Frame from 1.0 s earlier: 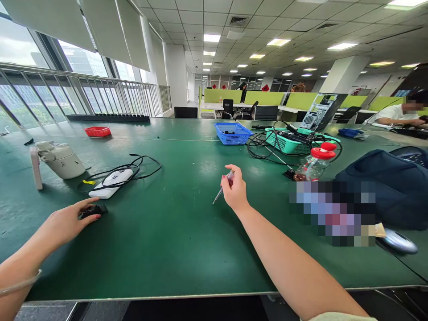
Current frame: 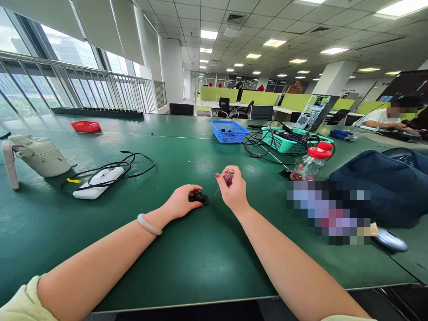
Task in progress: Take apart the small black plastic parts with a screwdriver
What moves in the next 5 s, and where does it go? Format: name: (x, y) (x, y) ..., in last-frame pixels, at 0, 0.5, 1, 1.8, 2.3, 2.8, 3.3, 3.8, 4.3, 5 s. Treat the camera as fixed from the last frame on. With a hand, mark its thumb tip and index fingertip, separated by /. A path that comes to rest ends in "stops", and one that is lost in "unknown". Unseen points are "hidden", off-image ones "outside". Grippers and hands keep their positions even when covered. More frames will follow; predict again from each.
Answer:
small screwdriver with clear handle: (225, 182) (214, 185) (216, 184) (206, 190) (214, 185) (216, 184) (216, 182) (220, 181) (221, 181) (220, 185)
right hand: (217, 174)/(223, 175) (205, 183)/(211, 177) (211, 179)/(217, 171) (201, 191)/(198, 181) (211, 182)/(212, 173) (215, 179)/(216, 171) (215, 177)/(217, 169) (220, 173)/(222, 167) (225, 166)/(229, 170) (226, 174)/(228, 177)

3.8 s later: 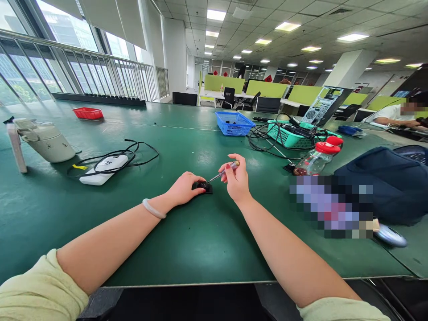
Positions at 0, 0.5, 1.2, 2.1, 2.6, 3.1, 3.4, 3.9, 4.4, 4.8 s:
small screwdriver with clear handle: (224, 172) (225, 172) (223, 176) (215, 175) (219, 174) (221, 172) (212, 179) (215, 175) (223, 169) (233, 171)
left hand: (205, 190)/(207, 185) (205, 190)/(208, 185) (205, 190)/(206, 184) (201, 189)/(205, 180) (201, 188)/(204, 179) (200, 188)/(204, 177) (201, 189)/(204, 178) (201, 189)/(205, 179) (199, 179)/(203, 173) (187, 179)/(190, 176)
right hand: (225, 163)/(227, 158) (229, 158)/(233, 162) (229, 166)/(232, 169) (213, 171)/(213, 164) (215, 167)/(220, 166) (219, 166)/(223, 163) (209, 176)/(209, 170) (212, 172)/(212, 168) (225, 164)/(225, 161) (241, 156)/(242, 160)

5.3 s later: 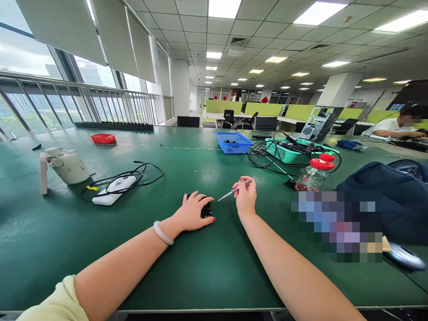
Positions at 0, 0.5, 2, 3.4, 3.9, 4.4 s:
small screwdriver with clear handle: (233, 191) (233, 194) (225, 194) stops
black plastic housing block: (206, 209) (204, 207) (206, 204) (172, 209) (101, 216) (102, 215)
left hand: (215, 220)/(214, 199) (208, 211)/(211, 198) (208, 209)/(210, 200) (171, 209)/(174, 203) (103, 217)/(106, 208) (104, 217)/(105, 205)
right hand: (240, 177)/(242, 179) (233, 180)/(236, 181) (221, 188)/(222, 186) (223, 187)/(223, 184) stops

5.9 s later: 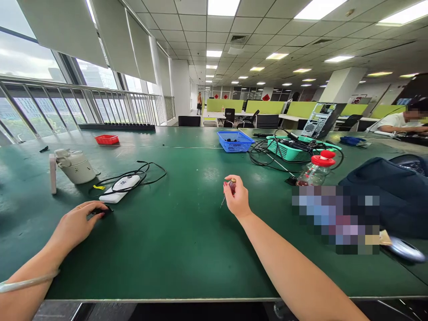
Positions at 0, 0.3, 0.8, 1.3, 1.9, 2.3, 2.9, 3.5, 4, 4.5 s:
black plastic frame cover: hidden (78, 238) (78, 238) (78, 238) (78, 238) (78, 238) hidden hidden hidden (104, 205)
small black plastic insert: hidden (96, 194) (98, 199) (100, 204) (104, 205) (102, 204) hidden hidden hidden hidden
left hand: (103, 210)/(106, 209) (100, 196)/(103, 192) unknown

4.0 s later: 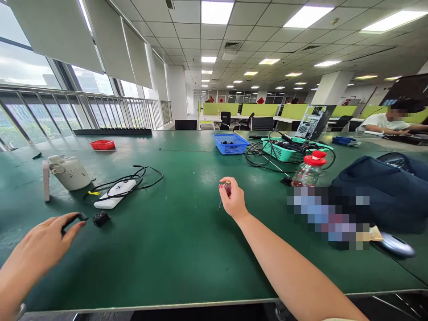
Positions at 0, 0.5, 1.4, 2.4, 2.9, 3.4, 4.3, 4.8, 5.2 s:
small screwdriver with clear handle: (225, 193) (225, 193) (225, 194) (225, 193) (225, 193) (225, 193) (220, 193) stops
black plastic housing block: (101, 218) (101, 213) (107, 213) (106, 218) (104, 219) (103, 221) (206, 204) stops
black plastic frame cover: hidden (99, 211) (106, 212) (102, 217) (98, 220) (98, 221) hidden hidden hidden
right hand: (220, 186)/(220, 184) (220, 186)/(220, 184) (219, 187)/(219, 185) (219, 187)/(219, 185) (219, 187)/(219, 185) (219, 187)/(219, 185) (213, 189)/(218, 191) (212, 191)/(216, 190) (217, 188)/(218, 189)

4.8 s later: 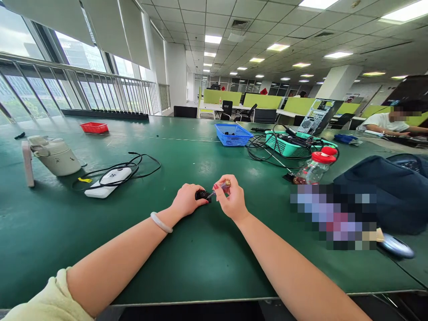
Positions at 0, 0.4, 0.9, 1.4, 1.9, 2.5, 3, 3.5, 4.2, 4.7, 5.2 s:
small screwdriver with clear handle: (219, 189) (221, 189) (224, 183) (223, 183) (223, 183) (223, 181) (223, 184) (224, 181) (217, 186) (226, 182) (224, 182)
right hand: (215, 185)/(219, 185) (221, 183)/(222, 184) (224, 175)/(231, 176) (220, 177)/(228, 177) (220, 177)/(226, 174) (223, 171)/(231, 168) (225, 171)/(232, 176) (225, 174)/(232, 173) (218, 178)/(226, 178) (229, 175)/(233, 172) (225, 178)/(228, 173)

